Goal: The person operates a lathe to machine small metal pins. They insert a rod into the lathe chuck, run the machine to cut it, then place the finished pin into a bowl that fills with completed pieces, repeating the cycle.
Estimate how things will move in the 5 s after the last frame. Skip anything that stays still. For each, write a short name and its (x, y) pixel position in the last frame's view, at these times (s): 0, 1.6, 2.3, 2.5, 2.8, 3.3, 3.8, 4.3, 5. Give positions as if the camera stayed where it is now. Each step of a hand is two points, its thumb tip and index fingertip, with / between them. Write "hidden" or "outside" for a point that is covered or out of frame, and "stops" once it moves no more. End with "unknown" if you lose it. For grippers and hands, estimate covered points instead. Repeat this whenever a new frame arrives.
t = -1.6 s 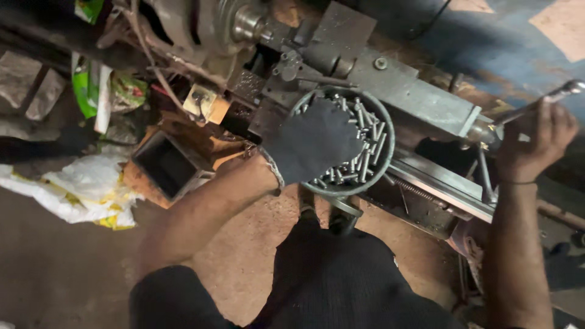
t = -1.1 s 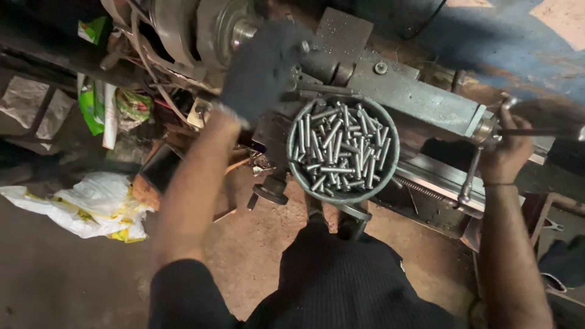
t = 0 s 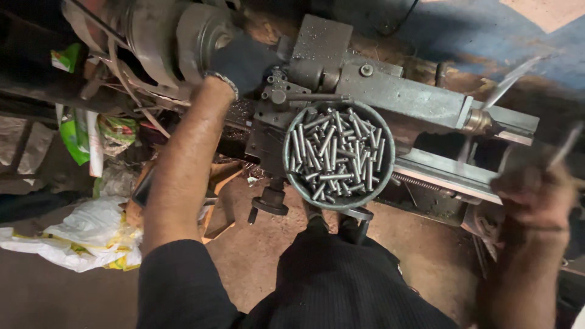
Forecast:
small handwheel with crank: (269, 206) (260, 222) (265, 213) stops
left hand: (267, 65)/(278, 64) (281, 222)/(247, 209) (259, 217)/(255, 213) (232, 199)/(235, 202) (301, 206)/(297, 187) (328, 201)/(328, 186) (231, 56)/(238, 65) (263, 60)/(268, 60) (264, 64)/(267, 56)
right hand: (526, 146)/(503, 171) (476, 159)/(452, 173) (447, 154)/(449, 169) (484, 97)/(488, 91) (514, 86)/(511, 80) (493, 114)/(506, 93) (464, 124)/(491, 98) (462, 126)/(487, 98) (514, 164)/(485, 169)

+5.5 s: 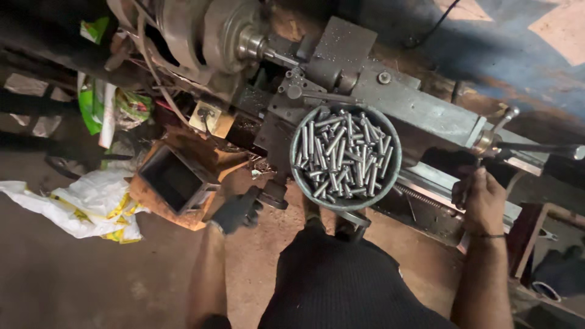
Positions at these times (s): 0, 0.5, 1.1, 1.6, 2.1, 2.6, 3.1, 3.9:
small steel pin: hidden hidden hidden hidden hidden (281, 25) (283, 41) (285, 58)
left hand: (253, 188)/(257, 199) (257, 198)/(263, 189) (267, 188)/(259, 188) (249, 176)/(241, 171) (332, 150)/(343, 152) (291, 43)/(292, 36) (281, 54)/(293, 56) (255, 173)/(258, 178)
right hand: (482, 167)/(461, 172) (480, 170)/(459, 173) (464, 170)/(453, 180) (549, 88)/(533, 82) (530, 131)/(561, 108) (490, 145)/(492, 133) (477, 152)/(480, 147) (471, 169)/(454, 175)

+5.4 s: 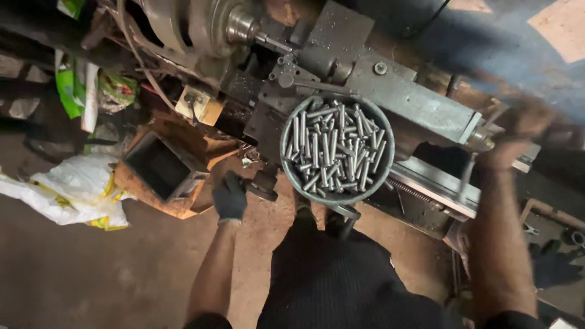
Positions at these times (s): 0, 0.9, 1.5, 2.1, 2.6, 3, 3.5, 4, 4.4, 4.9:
left hand: (235, 173)/(237, 173) (274, 126)/(286, 119) (279, 38)/(289, 37) (269, 45)/(277, 39) (263, 195)/(261, 196) (250, 186)/(251, 178) (265, 184)/(254, 181) (240, 161)/(235, 155) (337, 162)/(344, 159) (340, 150)/(347, 137)
right hand: (509, 112)/(510, 107) (491, 135)/(499, 117) (470, 140)/(482, 129) (514, 192)/(491, 188) (463, 172)/(447, 174) (460, 175)/(445, 176) (451, 174)/(443, 182) (556, 102)/(554, 94) (521, 125)/(528, 112) (487, 131)/(488, 115)

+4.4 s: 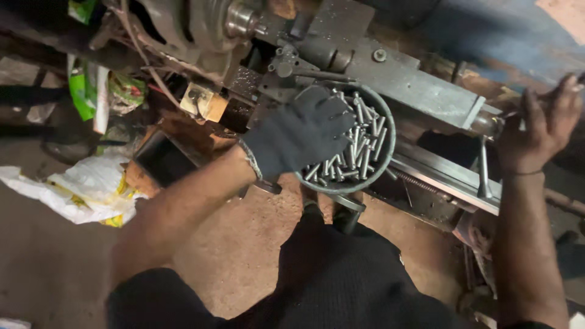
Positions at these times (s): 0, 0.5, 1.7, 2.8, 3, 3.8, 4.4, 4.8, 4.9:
left hand: (333, 145)/(341, 142) (336, 132)/(342, 120) (265, 27)/(279, 29) (262, 191)/(266, 187) (251, 183)/(253, 175) (241, 178)/(248, 178) (305, 138)/(296, 95) (313, 138)/(317, 119) (307, 128)/(309, 113)
right hand: (525, 105)/(531, 90) (492, 114)/(493, 98) (515, 156)/(495, 168) (475, 152)/(457, 155) (475, 155)/(458, 160) (456, 133)/(459, 143) (534, 104)/(552, 88) (519, 101)/(527, 89) (508, 107)/(512, 94)

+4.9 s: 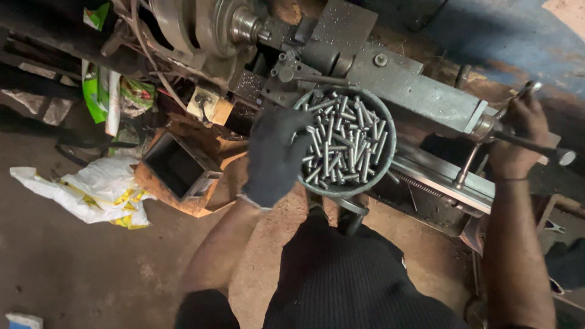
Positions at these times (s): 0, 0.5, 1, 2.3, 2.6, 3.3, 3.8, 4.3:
left hand: (303, 132)/(306, 117) (281, 33)/(295, 28) (282, 38)/(293, 37) (272, 191)/(254, 182) (260, 172)/(246, 170) (258, 140)/(260, 130) (298, 121)/(294, 119) (275, 32)/(281, 26)
right hand: (509, 112)/(513, 98) (476, 130)/(492, 117) (567, 171)/(536, 189) (481, 162)/(450, 172) (469, 159)/(450, 169) (555, 90)/(563, 79) (517, 103)/(523, 93) (479, 127)/(491, 108)

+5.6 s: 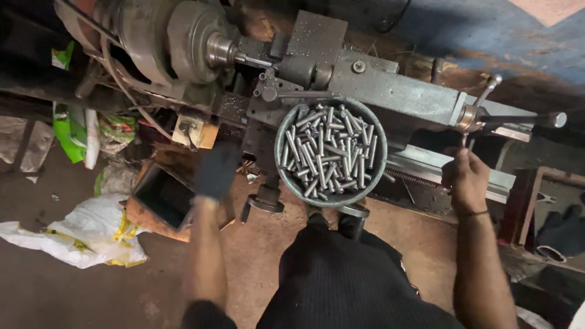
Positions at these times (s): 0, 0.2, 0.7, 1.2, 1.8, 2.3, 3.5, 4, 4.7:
left hand: (239, 155)/(236, 151) (249, 199)/(253, 208) (251, 203)/(255, 197) (266, 197)/(258, 194) (240, 172)/(231, 164) (330, 126)/(336, 118) (243, 57)/(247, 55) (245, 53)/(248, 51) (269, 215)/(280, 210)
right hand: (463, 148)/(448, 157) (465, 149)/(446, 155) (462, 151)/(444, 155) (451, 151)/(444, 162) (538, 60)/(540, 54) (496, 95)/(504, 80) (461, 116)/(471, 98) (556, 190)/(514, 196) (468, 163)/(453, 173)

